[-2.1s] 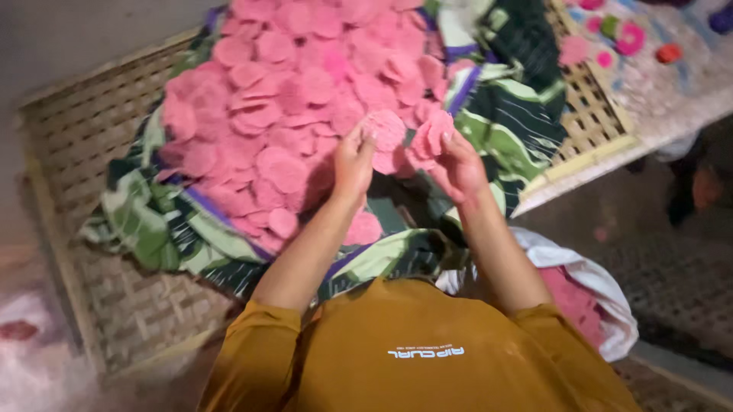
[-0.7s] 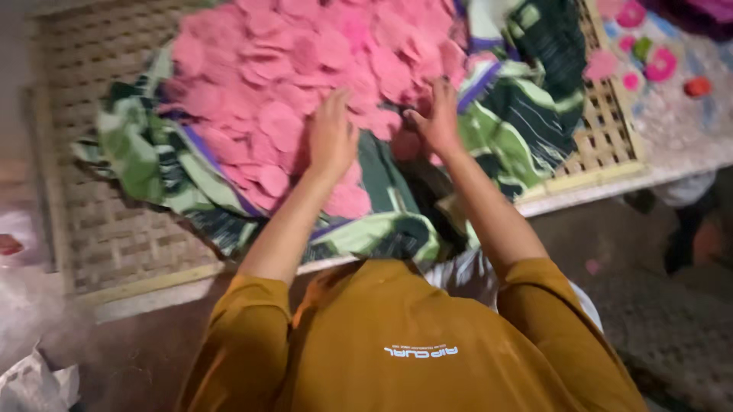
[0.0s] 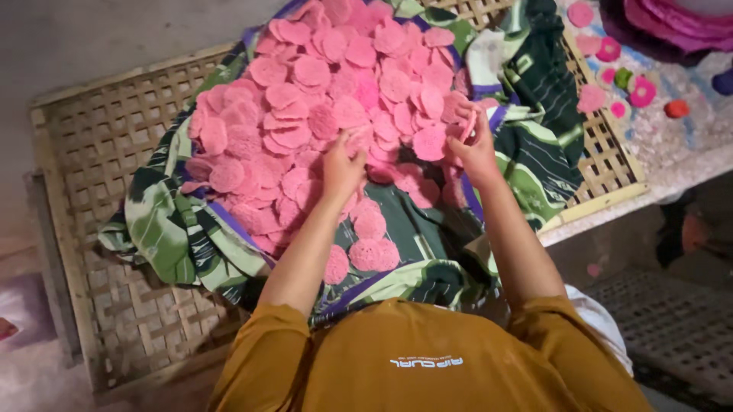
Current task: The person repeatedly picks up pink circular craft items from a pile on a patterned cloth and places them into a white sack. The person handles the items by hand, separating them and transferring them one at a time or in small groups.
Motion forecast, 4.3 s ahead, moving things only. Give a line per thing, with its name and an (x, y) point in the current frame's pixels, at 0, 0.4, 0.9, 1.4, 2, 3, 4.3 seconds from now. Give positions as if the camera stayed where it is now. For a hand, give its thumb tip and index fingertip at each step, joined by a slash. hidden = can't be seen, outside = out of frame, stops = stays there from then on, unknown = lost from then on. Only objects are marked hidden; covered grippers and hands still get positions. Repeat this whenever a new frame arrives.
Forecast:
handful of pink discs: (357, 140) (429, 166) (608, 293) hidden hidden hidden hidden
handful of pink discs: (460, 119) (473, 170) (659, 333) hidden hidden hidden hidden
left hand: (362, 148)/(359, 126) (433, 176)/(426, 153) (601, 301)/(606, 279) (627, 315)/(640, 308) (396, 198)/(397, 175) (351, 197)/(349, 178) (621, 284)/(627, 281)
right hand: (447, 140)/(460, 102) (459, 188)/(476, 144) (669, 338)/(660, 304) (665, 323)/(651, 314) (423, 199)/(409, 164) (390, 178)/(387, 164) (679, 309)/(674, 292)

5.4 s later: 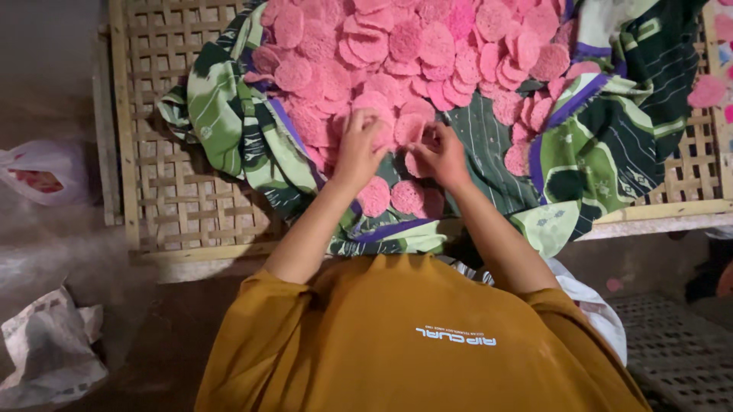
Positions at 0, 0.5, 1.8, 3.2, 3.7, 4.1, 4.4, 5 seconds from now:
handful of pink discs: (373, 121) (476, 159) hidden hidden hidden hidden hidden hidden
handful of pink discs: (415, 137) (533, 184) hidden hidden hidden hidden hidden hidden
handful of pink discs: hidden hidden (430, 203) (552, 246) (601, 367) hidden hidden hidden
left hand: (388, 147)/(385, 127) (470, 159)/(480, 148) (415, 184)/(413, 151) (529, 239)/(541, 213) (600, 338)/(592, 343) (582, 241)/(596, 231) (363, 102)/(358, 79) (337, 100)/(313, 72)
right hand: (414, 148)/(426, 134) (538, 184)/(528, 174) (449, 214)/(456, 190) (588, 261)/(568, 253) (641, 385)/(624, 369) (649, 273)/(645, 253) (485, 125)/(481, 105) (344, 122)/(316, 60)

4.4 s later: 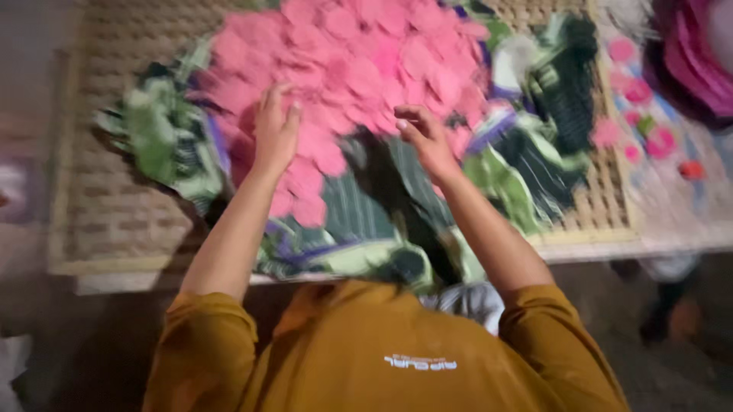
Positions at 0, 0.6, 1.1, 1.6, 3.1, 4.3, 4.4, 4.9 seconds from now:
handful of pink discs: hidden hidden (414, 134) (465, 176) hidden hidden hidden hidden
handful of pink discs: hidden hidden hidden hidden hidden (547, 282) (557, 324) (555, 358)
handful of pink discs: hidden hidden hidden hidden (411, 159) (567, 338) (573, 376) hidden
left hand: (294, 107)/(289, 88) (274, 108)/(252, 85) (352, 142)/(344, 112) (397, 165)/(405, 139) (374, 165)/(373, 127) (537, 264)/(555, 270) (557, 306)/(567, 319) (562, 352)/(559, 348)
right hand: (401, 125)/(398, 110) (279, 127)/(254, 74) (408, 151)/(421, 118) (478, 163)/(479, 149) (405, 188)/(419, 158) (583, 343)/(577, 332) (591, 382)/(583, 363) outside/(589, 399)

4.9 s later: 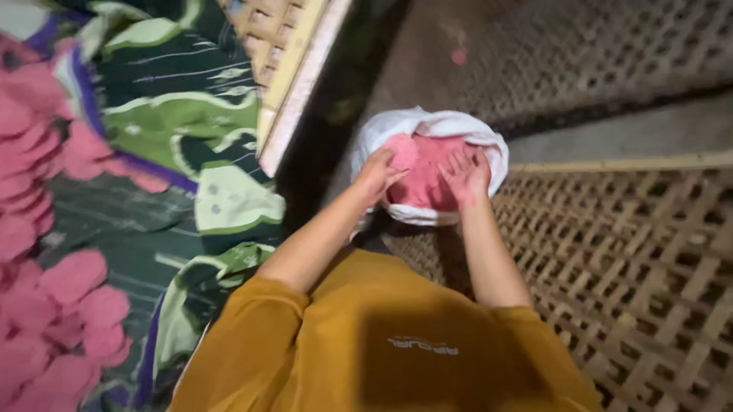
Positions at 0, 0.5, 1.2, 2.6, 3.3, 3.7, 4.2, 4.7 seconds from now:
handful of pink discs: hidden hidden (110, 266) (455, 163) hidden hidden hidden hidden
handful of pink discs: hidden hidden hidden hidden hidden (5, 371) outside (172, 250)
handful of pink discs: hidden hidden hidden hidden hidden (92, 296) (86, 292) (222, 228)
left hand: (394, 144)/(398, 137) (56, 299)/(12, 299) (48, 310)/(14, 303) (432, 134)/(457, 152) outside (70, 357)/outside outside (179, 253)/(150, 223)
right hand: (480, 140)/(462, 135) (118, 231)/(97, 220) (103, 277)/(94, 257) (478, 159)/(458, 160) (206, 271)/(164, 261) (120, 301)/(61, 291) (84, 295)/(70, 280) (233, 216)/(210, 195)

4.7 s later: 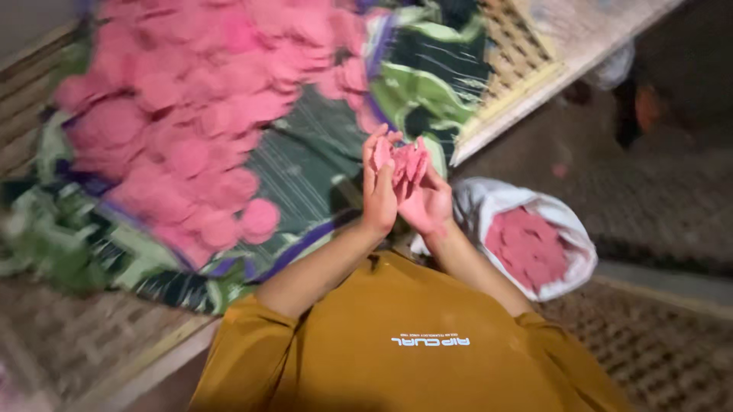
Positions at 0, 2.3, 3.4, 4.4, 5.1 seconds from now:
green patterned cloth: (252, 160) (203, 144) (246, 175) (240, 184) (240, 184)
large pile of pink discs: (195, 109) (202, 35) (228, 100) stops
handful of pink discs: hidden hidden hidden (232, 130) (305, 151)
left hand: (392, 159)/(385, 127) outside outside (219, 153)/(206, 140) (270, 174)/(271, 155)
right hand: (431, 157)/(419, 135) (312, 165)/(298, 166) (260, 154)/(249, 123) (260, 128)/(239, 98) (342, 142)/(334, 125)

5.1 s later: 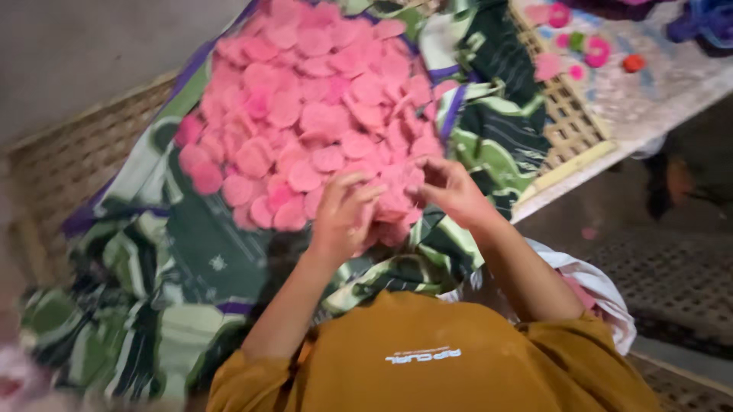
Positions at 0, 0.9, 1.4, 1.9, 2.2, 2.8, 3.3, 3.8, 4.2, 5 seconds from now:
handful of pink discs: hidden (355, 188) (320, 195) (524, 241) (584, 306) hidden hidden hidden hidden hidden
handful of pink discs: hidden (391, 114) (408, 152) (557, 254) (600, 311) hidden hidden hidden hidden hidden
handful of pink discs: hidden hidden hidden hidden hidden hidden (370, 157) (472, 198) (560, 312) hidden
left hand: (367, 206)/(375, 190) (377, 221)/(366, 192) (326, 201)/(308, 179) (523, 239)/(525, 221) (584, 293)/(589, 279) (431, 211)/(425, 194) (370, 192)/(367, 166) (452, 190)/(460, 176) (562, 287)/(564, 291) (376, 224)/(361, 197)
right hand: (425, 184)/(419, 167) (385, 153)/(389, 107) (406, 153)/(408, 136) (578, 253)/(551, 246) (621, 316)/(594, 299) (469, 199)/(470, 177) (411, 156)/(403, 139) (496, 196)/(495, 177) (576, 302)/(565, 290) (414, 220)/(414, 192)

